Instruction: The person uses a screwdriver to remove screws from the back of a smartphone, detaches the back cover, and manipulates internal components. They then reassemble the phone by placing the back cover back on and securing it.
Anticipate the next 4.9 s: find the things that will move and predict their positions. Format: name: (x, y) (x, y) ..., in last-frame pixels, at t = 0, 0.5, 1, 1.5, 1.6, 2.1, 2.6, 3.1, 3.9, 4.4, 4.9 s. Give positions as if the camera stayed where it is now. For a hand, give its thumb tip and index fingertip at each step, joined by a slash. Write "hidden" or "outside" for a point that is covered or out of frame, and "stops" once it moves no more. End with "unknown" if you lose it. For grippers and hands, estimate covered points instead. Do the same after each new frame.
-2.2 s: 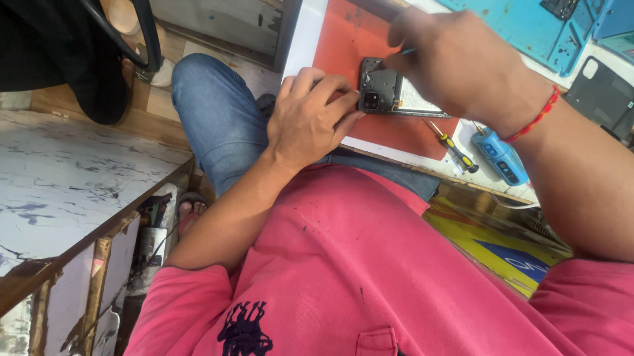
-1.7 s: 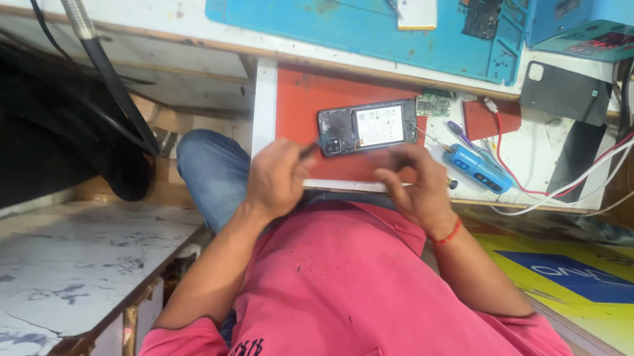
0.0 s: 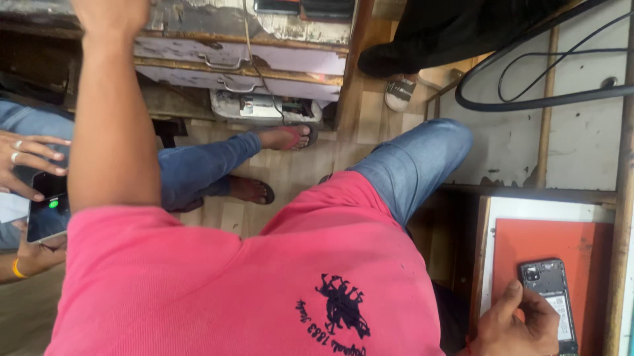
black smartphone with exposed battery: (551, 305) (551, 305) (551, 305) (551, 305) (551, 305) (551, 305) outside outside outside outside outside
right hand: (512, 295)/(517, 301) (500, 284)/(506, 291) (535, 305)/(538, 313) (595, 317)/(612, 336) (564, 328)/(579, 352) outside outside outside outside outside outside

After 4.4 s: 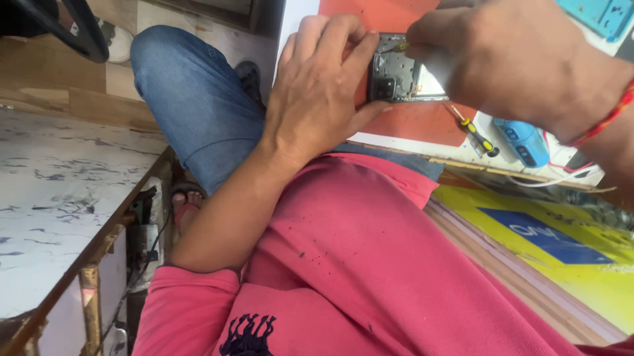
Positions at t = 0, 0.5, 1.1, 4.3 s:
black smartphone with exposed battery: (418, 71) (426, 66) (422, 71) (432, 77)
slim metallic green screwdriver: (408, 46) (422, 38) hidden hidden
left hand: (383, 107)/(378, 35) (384, 106)/(379, 39) (383, 104)/(377, 37) (351, 20)/(331, 55)
right hand: (419, 58)/(416, 47) (425, 61)/(414, 32) (447, 53)/(435, 44) unknown

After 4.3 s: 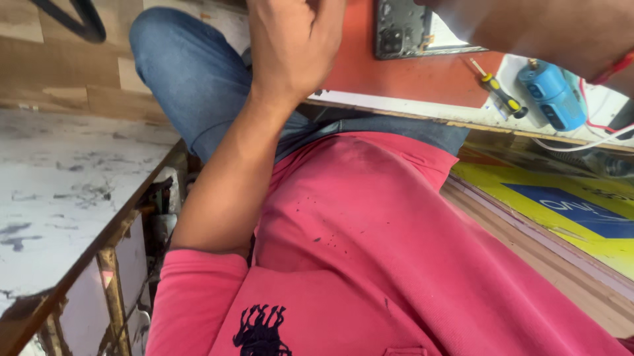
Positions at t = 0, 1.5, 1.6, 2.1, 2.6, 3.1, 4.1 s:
black smartphone with exposed battery: (432, 28) (432, 27) (432, 25) (432, 25) (430, 31) (438, 31) (410, 40)
yellow and black screwdriver: (500, 91) (490, 95) (489, 94) (471, 81) (526, 37) (561, 46) (558, 19)
left hand: outside/(324, 18) (360, 79)/(361, 32) (359, 76)/(358, 42) (364, 79)/outside (364, 83)/outside (377, 94)/(380, 0) (349, 88)/(354, 9)

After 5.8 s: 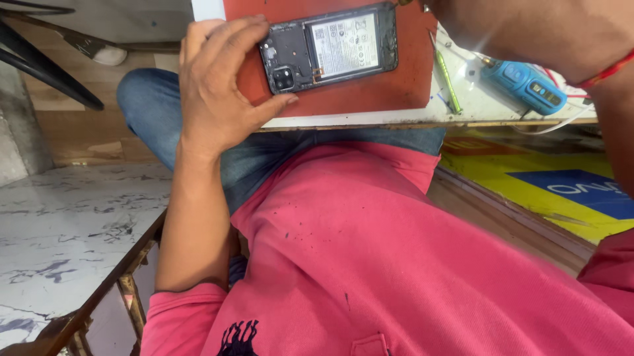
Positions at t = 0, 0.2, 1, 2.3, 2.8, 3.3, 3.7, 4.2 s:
black smartphone with exposed battery: (329, 48) (328, 56) (323, 58) (296, 46) (292, 53) (303, 80) (305, 76) (307, 75)
yellow and black screwdriver: hidden outside (395, 11) (426, 81) (427, 86) (441, 56) (414, 51) (393, 46)
left hand: (290, 103)/(261, 36) (323, 104)/(289, 32) (336, 93)/(312, 26) (306, 83)/(313, 64) (305, 69)/(312, 53) (292, 80)/(291, 49) (299, 77)/(293, 43) (328, 44)/(328, 26)

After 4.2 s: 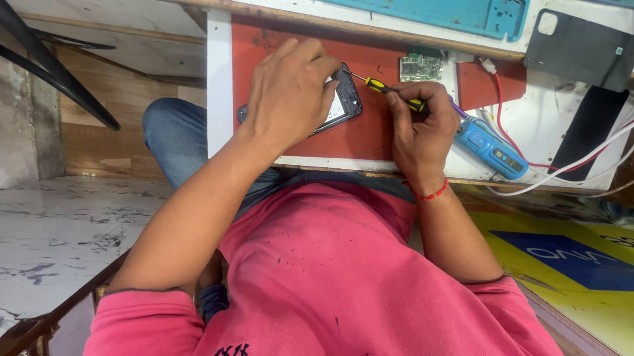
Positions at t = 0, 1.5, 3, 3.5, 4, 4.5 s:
black smartphone with exposed battery: (312, 107) (307, 113) (294, 92) (294, 92) (285, 92) (286, 91)
yellow and black screwdriver: (391, 92) (420, 90) (413, 106) (405, 110) (389, 129) (389, 129)
left hand: (334, 82)/(336, 68) (337, 64)/(333, 65) (272, 16)/(282, 35) (192, 13)/(217, 26) (50, 78)/(72, 85) (292, 127)/(256, 75)
right hand: (393, 94)/(406, 94) (418, 90)/(430, 94) (416, 110)/(427, 113) (408, 119)/(417, 119) (313, 126)/(314, 87) (336, 111)/(343, 97)

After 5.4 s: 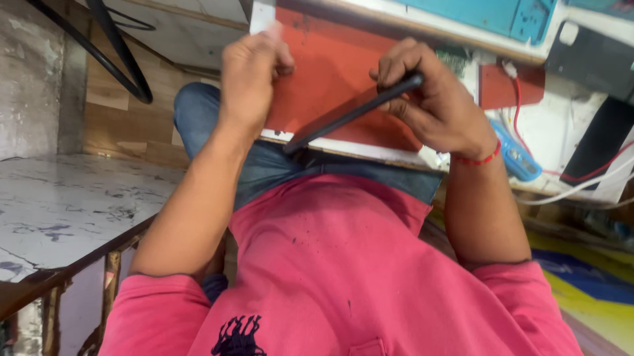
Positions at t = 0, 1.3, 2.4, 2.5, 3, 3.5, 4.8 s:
black smartphone with exposed battery: (354, 112) (284, 81) (288, 96) (295, 92) (297, 72) (288, 114) (334, 91)
left hand: (291, 38)/(297, 59) (317, 100)/(291, 70) (333, 104)/(305, 81) (336, 107)/(311, 79) (330, 95)/(310, 58) (346, 130)/(292, 101) (355, 105)/(336, 58)
right hand: (378, 108)/(393, 89) (344, 125)/(355, 123) (347, 117)/(357, 116) (349, 125)/(360, 122) (373, 133)/(383, 123) (360, 126)/(401, 138) (370, 155)/(375, 150)

